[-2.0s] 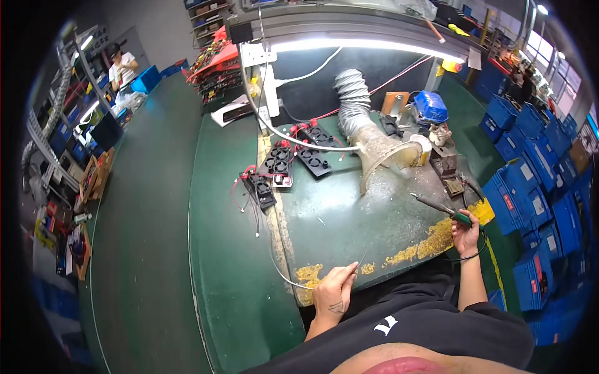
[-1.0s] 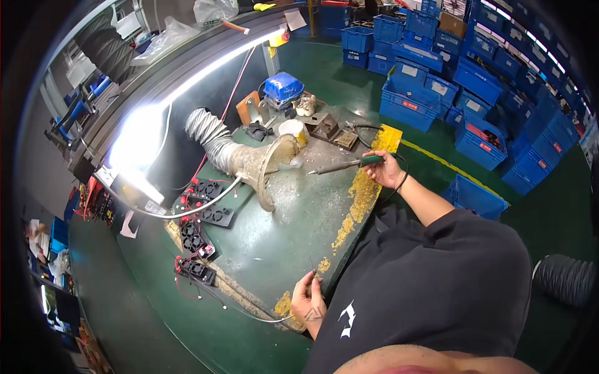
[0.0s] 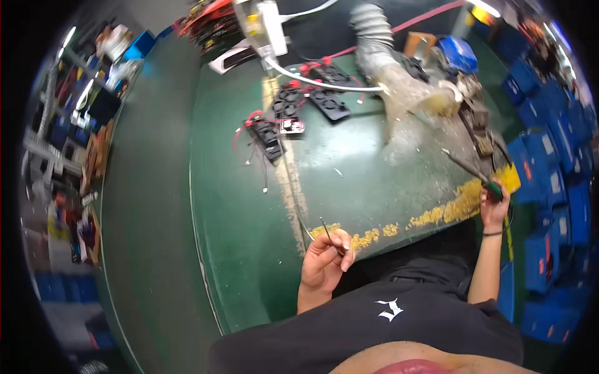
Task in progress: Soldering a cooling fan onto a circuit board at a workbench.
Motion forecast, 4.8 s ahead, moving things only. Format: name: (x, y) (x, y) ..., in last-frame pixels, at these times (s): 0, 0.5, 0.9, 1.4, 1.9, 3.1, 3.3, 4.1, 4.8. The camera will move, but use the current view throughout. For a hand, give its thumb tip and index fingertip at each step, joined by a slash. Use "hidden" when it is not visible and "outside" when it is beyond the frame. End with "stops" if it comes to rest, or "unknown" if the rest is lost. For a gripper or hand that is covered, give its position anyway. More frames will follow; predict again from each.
green-handled soldering iron: (475, 174) (473, 177) (474, 175) (476, 176) (476, 175) (476, 175) (476, 177) (465, 194) (478, 193)
solder wire: (328, 235) (325, 242) (322, 242) (325, 239) (326, 237) (328, 238) (333, 231) (288, 224) (288, 224)
green circuit board with wires: hidden hidden hidden hidden hidden (182, 105) (182, 105) (182, 105) (156, 139)
left hand: (336, 252)/(341, 244) (338, 246)/(345, 243) (336, 249)/(344, 246) (336, 246)/(346, 243) (336, 244)/(344, 244) (336, 244)/(345, 241) (342, 244)/(349, 235) (242, 185)/(264, 175) (144, 160)/(151, 152)
right hand: (504, 186)/(494, 177) (505, 189)/(492, 179) (504, 186)/(492, 178) (504, 188)/(493, 178) (506, 187)/(494, 177) (506, 188)/(493, 178) (507, 190)/(497, 178) (500, 193)/(489, 188) (506, 193)/(498, 188)

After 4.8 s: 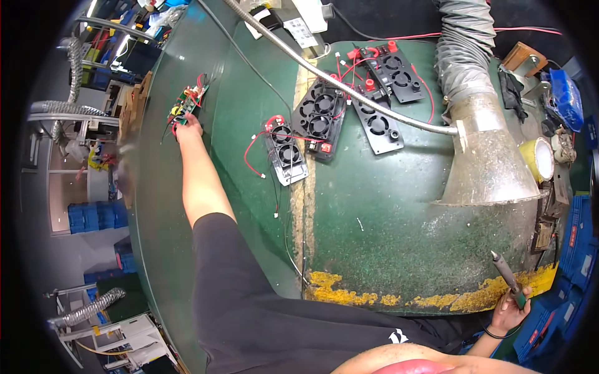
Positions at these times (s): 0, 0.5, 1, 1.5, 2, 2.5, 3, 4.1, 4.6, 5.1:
green-handled soldering iron: (508, 278) (502, 275) (498, 275) (531, 281) (529, 278) (526, 268) (523, 270) (528, 269) stops
green circuit board with wires: (186, 105) (175, 127) (156, 258) (490, 336) (470, 262) (459, 254) (463, 256) (468, 258) (464, 247) (467, 254)
black dual-fan panel: hidden hidden (124, 185) (509, 270) (479, 213) (474, 207) (484, 207) (494, 193) (508, 194) (520, 208)
left hand: (175, 125)/(183, 116) (151, 139)/(155, 139) (119, 243)/(129, 243) (482, 300)/(466, 308) (450, 231)/(443, 238) (451, 210)/(440, 216) (476, 216)/(468, 194) (461, 283)/(482, 271) (460, 271)/(475, 268) (455, 287)/(473, 285)
right hand: (529, 299)/(526, 288) (526, 297)/(522, 288) (527, 294)/(522, 284) (532, 326)/(537, 309) (535, 319)/(538, 302) (536, 310)/(537, 293) stops

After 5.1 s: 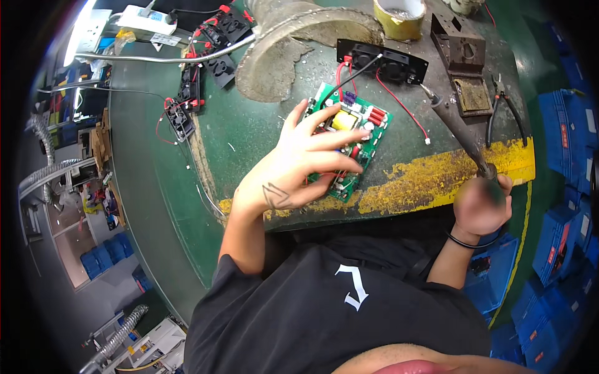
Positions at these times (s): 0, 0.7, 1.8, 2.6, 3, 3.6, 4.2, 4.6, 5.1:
green-handled soldering iron: (467, 142) (469, 140) (467, 143) (467, 140) (461, 137) (461, 131) (448, 105) (435, 108) (429, 106)
solder wire: (208, 194) (208, 194) (208, 194) (208, 194) (208, 194) (190, 163) (334, 77) (341, 77) (342, 76)
green circuit board with wires: (342, 138) (337, 143) (341, 152) stops
black dual-fan panel: (382, 62) (370, 62) (325, 62) (319, 65) stops
left hand: (323, 175)/(349, 169) (347, 70)/(337, 46) (312, 81)/(293, 72) (249, 186)/(250, 165) (197, 203)/(167, 198) (190, 191)/(188, 177) (312, 94)/(311, 78) (332, 97)/(330, 91) (332, 97)/(333, 88)
right hand: (512, 201)/(503, 175) (513, 198)/(502, 173) (513, 198)/(503, 171) (511, 197)/(500, 171) (511, 193)/(497, 166) (510, 191)/(497, 163) (499, 151)/(479, 120) (491, 141)/(467, 116) (486, 135)/(460, 111)

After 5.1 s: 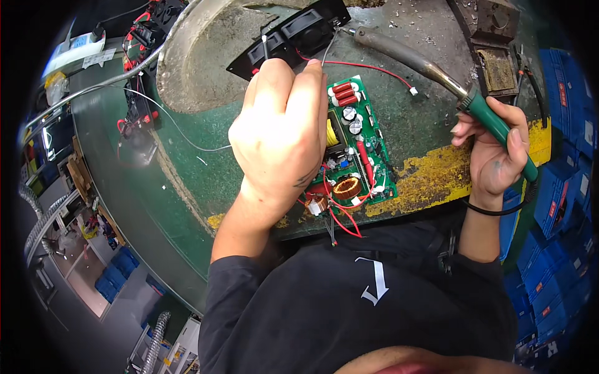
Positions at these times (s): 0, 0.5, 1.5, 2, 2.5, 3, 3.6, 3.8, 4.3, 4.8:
green-handled soldering iron: (447, 83) (447, 82) (447, 83) (447, 83) (447, 82) (454, 87) (450, 86) (451, 84) (469, 100) (537, 157)
solder wire: (327, 51) (328, 51) (328, 51) (330, 49) (327, 51) (283, 116) (286, 182) (284, 182) (277, 183) (280, 155)
left hand: (316, 84)/(316, 72) (314, 86)/(316, 72) (319, 78)/(316, 73) (321, 79)/(318, 72) (319, 81)/(315, 70) (270, 158)/(265, 140) (262, 179)/(265, 173) (261, 180)/(265, 174) (259, 174)/(256, 162) (263, 145)/(253, 124)
right hand: (519, 132)/(487, 94) (517, 131)/(485, 93) (520, 136)/(491, 98) (518, 133)/(486, 94) (513, 130)/(484, 94) (512, 129)/(484, 95) (507, 126)/(480, 92) (508, 127)/(480, 93) (520, 148)/(498, 112) (553, 226)/(551, 188)

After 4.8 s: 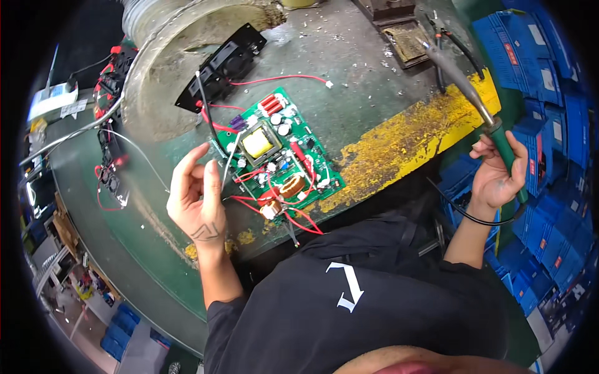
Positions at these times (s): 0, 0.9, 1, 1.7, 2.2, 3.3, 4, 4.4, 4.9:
green-handled soldering iron: (480, 107) (471, 99) (471, 99) (474, 91) (405, 65) (385, 59) (393, 52) (409, 68) (385, 91)
solder wire: (226, 168) (219, 176) (219, 176) (222, 126) (245, 86) (160, 184) (165, 188) (170, 188) (172, 177)
black dual-fan panel: (221, 68) (221, 68) (221, 68) (221, 68) (221, 68) (221, 68) (239, 64) (242, 70) (233, 72)
left hand: (213, 164)/(202, 147) (197, 182)/(197, 168) (197, 181)/(197, 167) (222, 174)/(210, 153) (245, 117)/(239, 111) (229, 119)/(212, 109) (258, 82)/(255, 75) (260, 92)/(252, 87) (276, 68)/(255, 62)
right hand: (522, 164)/(506, 130) (514, 141)/(496, 112) (516, 142)/(497, 114) (526, 133)/(505, 109) (475, 92)/(440, 68) (463, 80)/(424, 57) (466, 84)/(429, 55) (487, 110)/(452, 77) (461, 114)/(428, 87)

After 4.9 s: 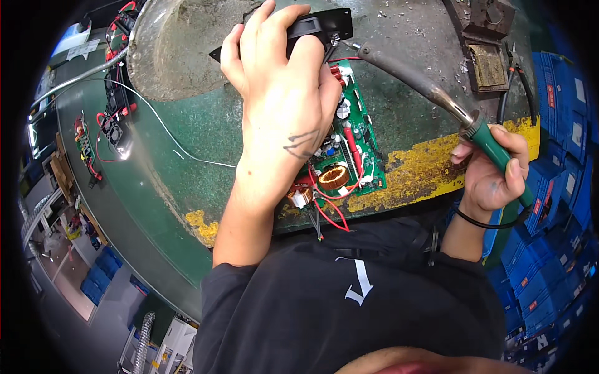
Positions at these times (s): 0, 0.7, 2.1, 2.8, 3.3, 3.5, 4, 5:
green-handled soldering iron: (453, 108) (448, 102) (448, 100) (448, 98) (451, 100) (450, 99) (447, 102) (485, 115)
left hand: (360, 46)/(346, 32) (330, 60)/(328, 38) (323, 76)/(319, 57) (341, 65)/(328, 56) unknown
right hand: (518, 164)/(497, 124) (513, 146)/(490, 112) (511, 139)/(487, 111) (511, 140)/(488, 110) (517, 145)/(493, 112) (517, 146)/(493, 113) (512, 146)/(489, 116) (526, 182)/(517, 147)

